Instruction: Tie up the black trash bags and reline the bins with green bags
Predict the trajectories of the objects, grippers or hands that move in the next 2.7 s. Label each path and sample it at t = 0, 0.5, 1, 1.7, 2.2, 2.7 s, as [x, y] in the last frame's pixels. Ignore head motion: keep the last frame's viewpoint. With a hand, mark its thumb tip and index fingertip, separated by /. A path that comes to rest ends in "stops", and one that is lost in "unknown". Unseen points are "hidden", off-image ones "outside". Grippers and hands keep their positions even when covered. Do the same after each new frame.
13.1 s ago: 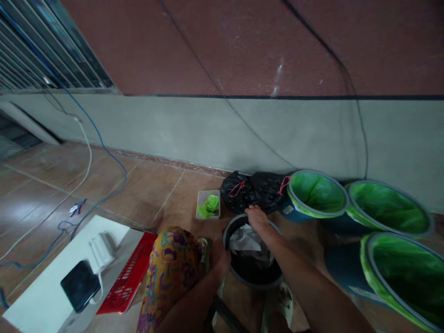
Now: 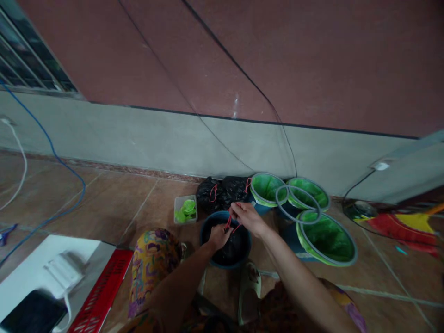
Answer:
left hand: [232, 230]/[232, 232] [237, 232]/[234, 226] [236, 229]/[235, 219] [238, 228]/[238, 231] [237, 221]/[231, 231] [230, 227]/[232, 229]
right hand: [229, 203]/[231, 216] [226, 202]/[226, 213] [234, 198]/[234, 209] [235, 205]/[228, 207] [237, 213]/[238, 217] [229, 225]/[231, 231]

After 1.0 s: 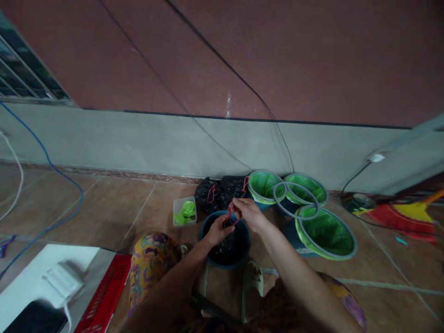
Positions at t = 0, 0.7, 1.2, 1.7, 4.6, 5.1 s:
left hand: [235, 228]/[234, 219] [236, 228]/[237, 230] [236, 221]/[230, 231] [229, 227]/[232, 228] [233, 234]/[229, 242] [231, 235]/[233, 241]
right hand: [231, 198]/[231, 209] [232, 205]/[225, 207] [235, 213]/[237, 216] [228, 225]/[230, 231] [218, 211]/[218, 214] [229, 228]/[230, 234]

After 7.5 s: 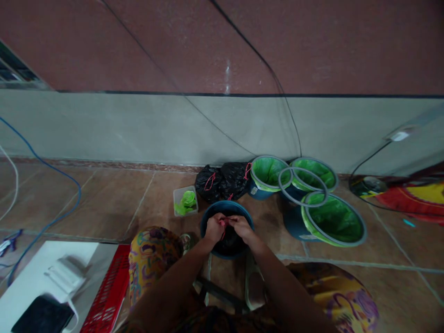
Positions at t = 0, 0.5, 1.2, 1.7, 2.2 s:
left hand: [224, 221]/[227, 222] [225, 223]/[229, 225] [220, 229]/[221, 233] [229, 241]/[227, 228] [223, 240]/[216, 218]
right hand: [226, 220]/[223, 221] [227, 221]/[228, 225] [238, 223]/[234, 225] [230, 240]/[229, 224] [230, 222]/[224, 219]

